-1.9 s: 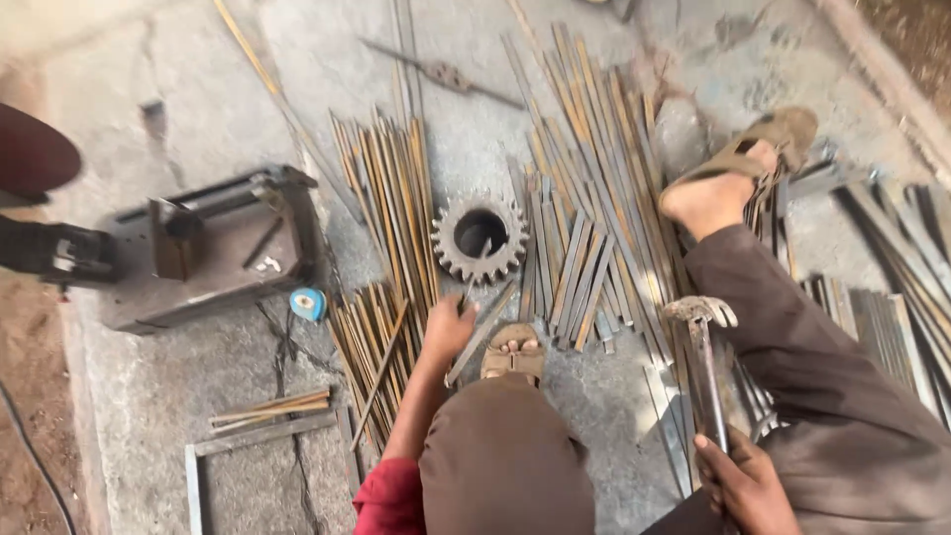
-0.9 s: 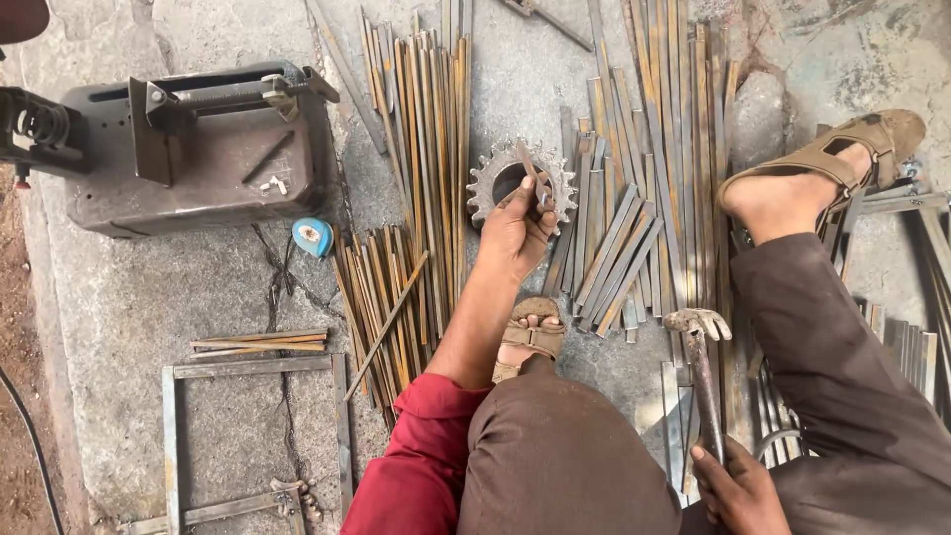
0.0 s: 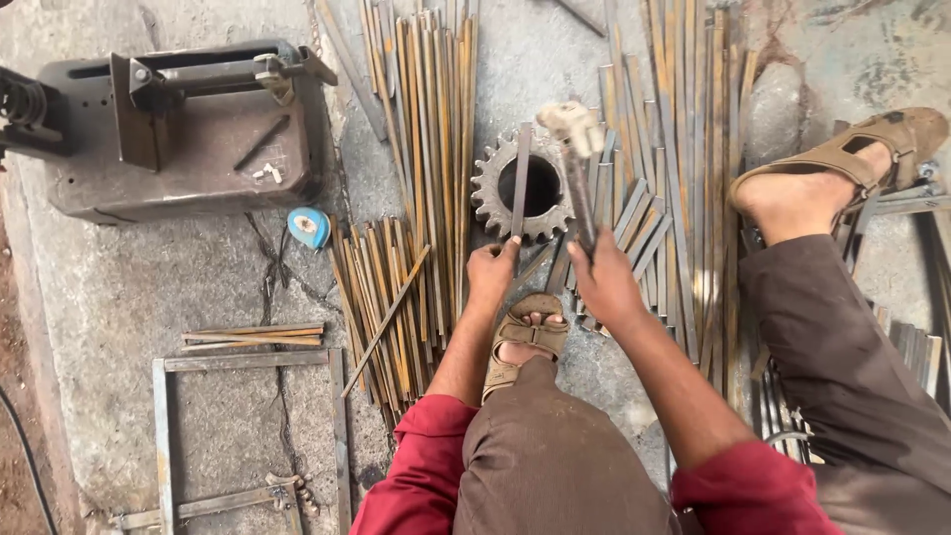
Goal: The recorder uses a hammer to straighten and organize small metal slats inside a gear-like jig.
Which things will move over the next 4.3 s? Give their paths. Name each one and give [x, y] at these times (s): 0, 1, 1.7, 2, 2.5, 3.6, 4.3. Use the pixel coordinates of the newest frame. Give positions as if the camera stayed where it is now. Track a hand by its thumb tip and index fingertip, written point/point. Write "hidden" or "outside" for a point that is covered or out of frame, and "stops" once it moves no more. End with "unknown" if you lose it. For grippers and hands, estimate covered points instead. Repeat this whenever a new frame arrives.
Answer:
claw hammer: [578, 186] [625, 294] [618, 296] [633, 262] [603, 199] [623, 283] [620, 286]
short grey metal slat: [520, 184] [533, 201] [542, 179] [523, 201] [531, 201] [522, 212] [542, 184]
left hand: [517, 237]/[512, 256] [534, 236]/[542, 237] [535, 182]/[557, 176] [520, 246]/[513, 257] [524, 247]/[520, 258] [513, 236]/[534, 236] [536, 192]/[559, 189]
right hand: [571, 245]/[584, 240] [621, 345]/[632, 353] [618, 351]/[625, 360] [621, 327]/[629, 327] [596, 265]/[602, 266] [622, 337]/[636, 342] [624, 346]/[631, 352]

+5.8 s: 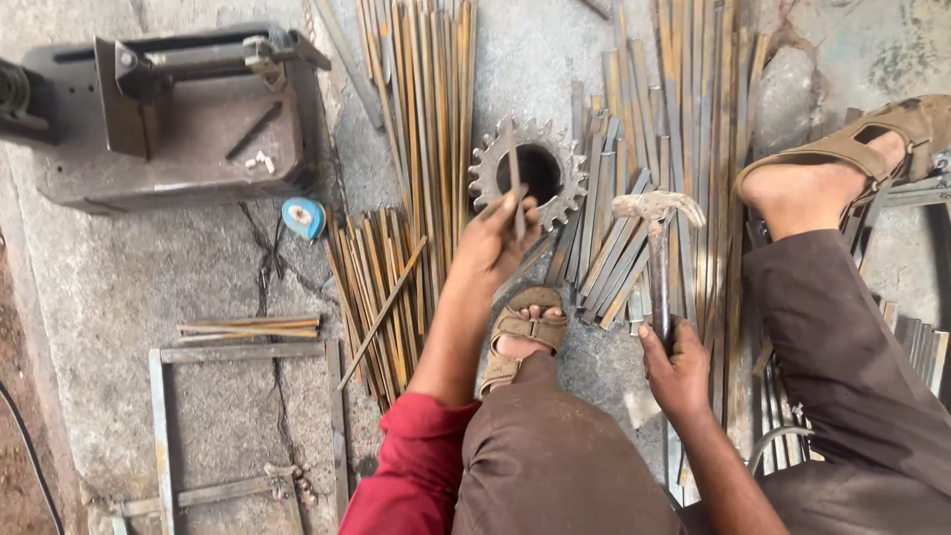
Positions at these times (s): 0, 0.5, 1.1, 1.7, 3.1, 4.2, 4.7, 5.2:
claw hammer: [658, 267] [646, 272] [607, 212] [538, 193] [675, 296] [641, 312] [640, 306] [561, 205]
short grey metal slat: [516, 181] [525, 167] [499, 179] [495, 196] hidden hidden hidden hidden
short rusty metal slat: [526, 263] [526, 263] [526, 263] [526, 263] [526, 274] [536, 182] [543, 176] [525, 188]
left hand: [511, 203]/[524, 194] [516, 171]/[534, 169] [500, 225]/[510, 236] [488, 227]/[504, 244] [505, 302]/[504, 297] [534, 228]/[547, 220] [551, 217]/[558, 220] [522, 233]/[515, 253]
right hand: [643, 331]/[651, 334] [639, 338]/[646, 340] [582, 263]/[596, 255] [555, 260]/[574, 252] [666, 353]/[670, 357] [643, 371]/[654, 379] [646, 369]/[659, 367] [579, 266]/[596, 253]

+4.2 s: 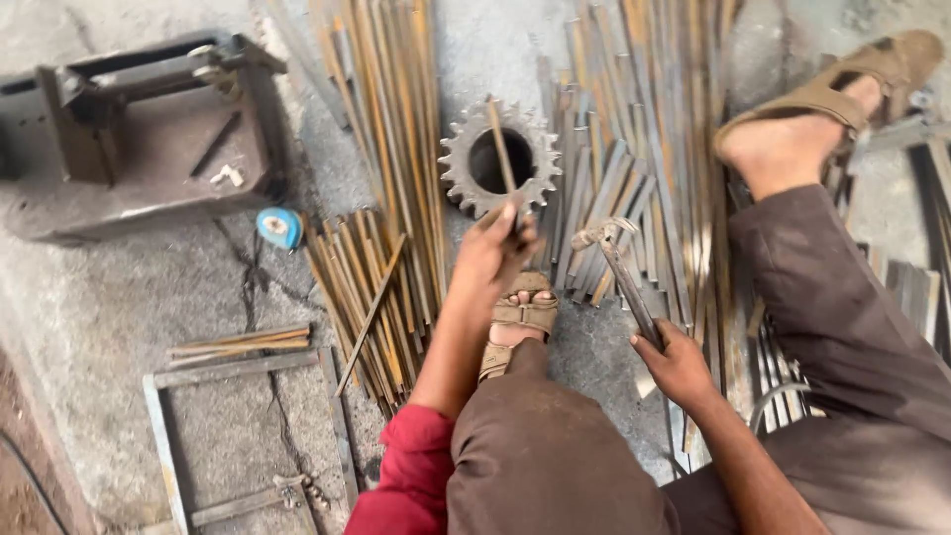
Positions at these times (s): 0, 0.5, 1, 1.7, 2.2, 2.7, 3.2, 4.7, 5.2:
claw hammer: [626, 282] [623, 276] [532, 182] [517, 141] [597, 181] [622, 250] [609, 259] [505, 125] [547, 196]
short rusty metal slat: [504, 160] [511, 155] [497, 168] [498, 184] [500, 188] [496, 142] [503, 141] [487, 170] [485, 184]
left hand: [506, 208]/[519, 199] [523, 196]/[531, 198] [498, 215]/[494, 236] [500, 233]/[500, 253] [483, 213]/[466, 223] [500, 177]/[493, 177] [497, 148]/[515, 140] [480, 212]/[506, 230] [476, 208]/[493, 206]
right hand: [632, 340]/[644, 347] [633, 338]/[647, 335] [555, 242]/[572, 227] [551, 189]/[564, 184] [603, 240]/[624, 236] [633, 303]/[648, 299] [622, 316]/[639, 313] [528, 187]/[547, 178] [570, 245]/[584, 239]

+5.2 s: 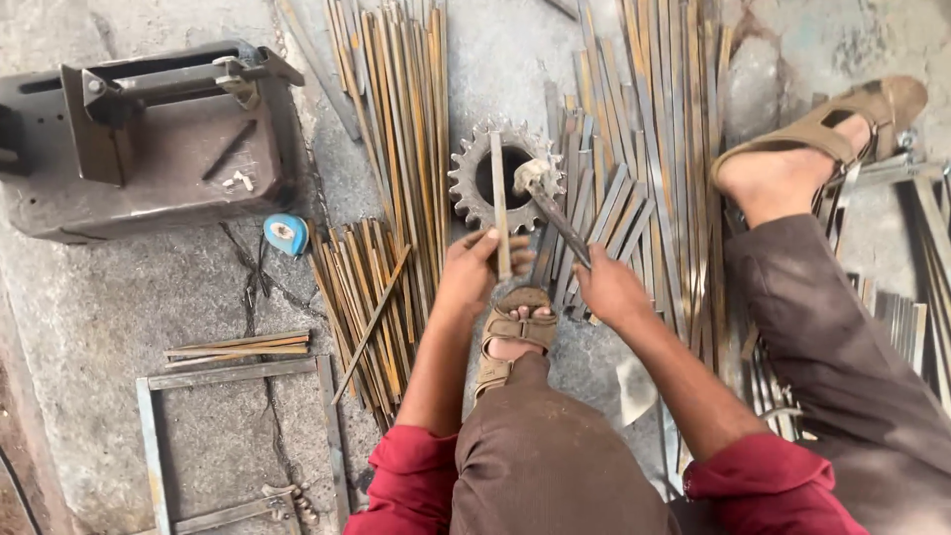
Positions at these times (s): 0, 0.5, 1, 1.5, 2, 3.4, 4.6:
claw hammer: [559, 220] [564, 230] [571, 240] [622, 266] [625, 263] [547, 220] [745, 327]
short rusty metal slat: [499, 205] [516, 167] [504, 208] [498, 223] [485, 176] [518, 198] [559, 212]
left hand: [490, 228]/[506, 227] [509, 176]/[526, 188] [524, 277]/[507, 258] [498, 182]/[514, 164] [489, 215]/[493, 213] [510, 248]/[504, 254] [573, 245]/[560, 234]
right hand: [580, 268]/[593, 263] [576, 280]/[595, 278] [580, 295]/[594, 299] [624, 325]/[636, 330] [628, 323]/[639, 323] [568, 275]/[584, 273] [739, 393]/[742, 409]

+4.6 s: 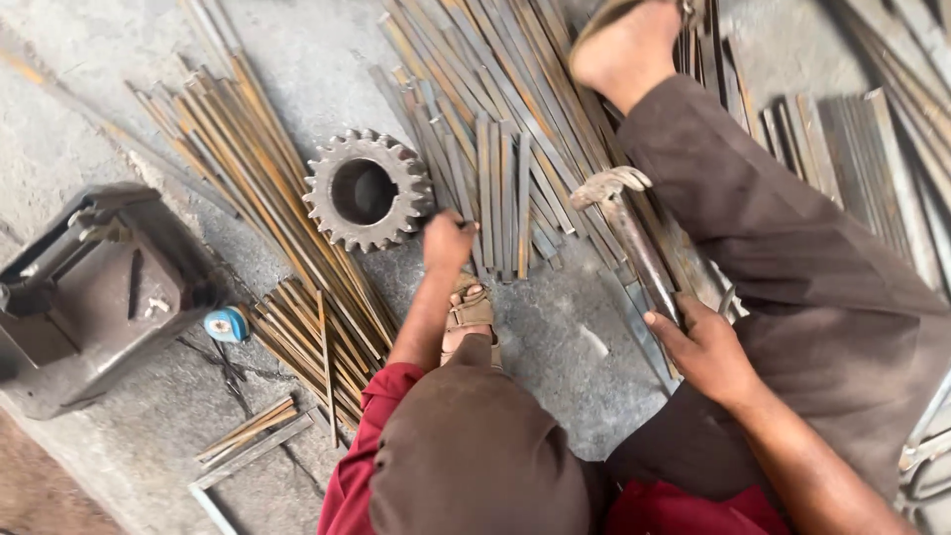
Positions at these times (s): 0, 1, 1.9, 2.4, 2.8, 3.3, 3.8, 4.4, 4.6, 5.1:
claw hammer: [636, 245] [630, 247] [625, 257] [630, 257] [627, 258] [626, 259] [623, 257] [625, 265] stops
bunch of short metal slats: [502, 201] [494, 193] [484, 190] [483, 192] [459, 184] [472, 191] [490, 196] stops
left hand: [476, 225]/[461, 221] [509, 212]/[475, 200] [494, 203]/[476, 199] [496, 205]/[476, 204] [478, 202]/[464, 200] [490, 208]/[464, 205] [521, 203]/[482, 205] [504, 208]/[482, 196] [500, 196]/[478, 193] [503, 201]/[481, 198]
right hand: [651, 316]/[665, 328] [638, 318]/[640, 328] [630, 326]/[636, 335] [631, 326]/[636, 332] [630, 327]/[636, 332] [631, 327]/[636, 332] [628, 328]/[634, 331] stops

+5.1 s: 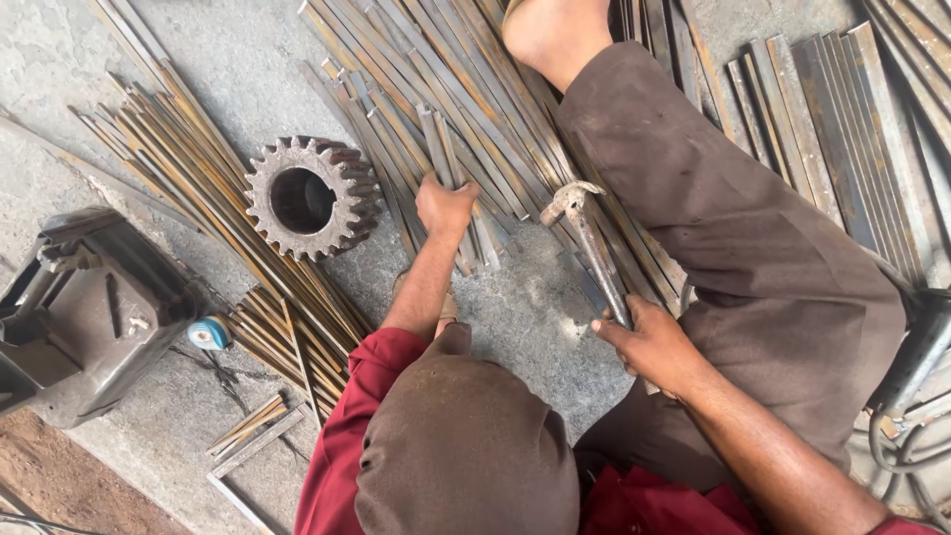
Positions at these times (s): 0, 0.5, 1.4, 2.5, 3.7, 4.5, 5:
claw hammer: [591, 256] [594, 255] [592, 253] [499, 348] stops
bunch of short metal slats: [453, 186] [444, 215] [363, 323] [357, 327] [350, 324] stops
left hand: [471, 186]/[448, 184] [443, 199]/[454, 191] [403, 290]/[383, 295] [373, 300]/[365, 315] [364, 295]/[358, 312] stops
right hand: [594, 325]/[606, 327] [596, 328]/[610, 328] [601, 328]/[612, 329] [505, 243]/[519, 207] [450, 245]/[464, 192] [448, 235]/[458, 188] [462, 220]/[463, 181]

